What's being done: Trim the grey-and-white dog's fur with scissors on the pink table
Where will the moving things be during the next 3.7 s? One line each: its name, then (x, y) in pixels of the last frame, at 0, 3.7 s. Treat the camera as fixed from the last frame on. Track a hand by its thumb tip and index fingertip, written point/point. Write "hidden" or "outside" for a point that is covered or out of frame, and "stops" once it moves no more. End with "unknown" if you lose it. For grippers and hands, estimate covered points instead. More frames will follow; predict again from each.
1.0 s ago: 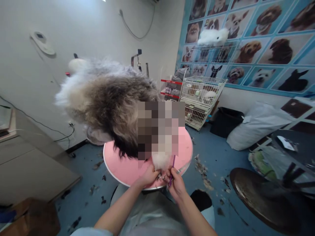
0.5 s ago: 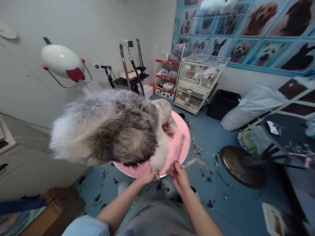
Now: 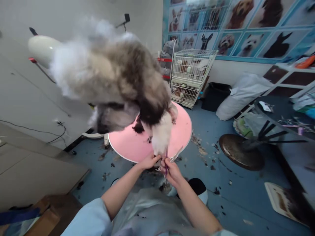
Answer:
silver grooming scissors: (162, 170) (159, 141)
purple metal comb: (166, 164) (184, 136)
grey-and-white dog: (135, 88) (164, 80)
left hand: (162, 156)/(162, 158) (167, 83)/(169, 74)
right hand: (170, 156)/(169, 159) (160, 142)/(162, 138)

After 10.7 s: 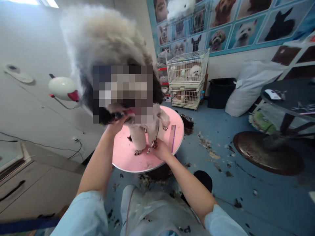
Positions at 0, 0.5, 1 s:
grey-and-white dog: (135, 95) (133, 98) (129, 102)

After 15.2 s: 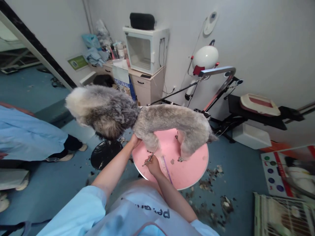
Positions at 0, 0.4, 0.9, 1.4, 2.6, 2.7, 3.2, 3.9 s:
silver grooming scissors: (151, 156) (151, 157) (155, 157) (165, 171) (167, 157) (170, 161) (175, 162) (157, 159)
purple metal comb: (165, 168) (165, 168) (165, 168) (165, 168) (163, 158) (166, 159) (170, 160) (169, 161)
right hand: (145, 162)/(148, 157) (147, 163)/(149, 158) (151, 164)/(152, 158) (171, 176)/(170, 174) (161, 156)/(160, 158) (164, 157)/(163, 160) (168, 159)/(167, 162) (151, 167)/(154, 163)

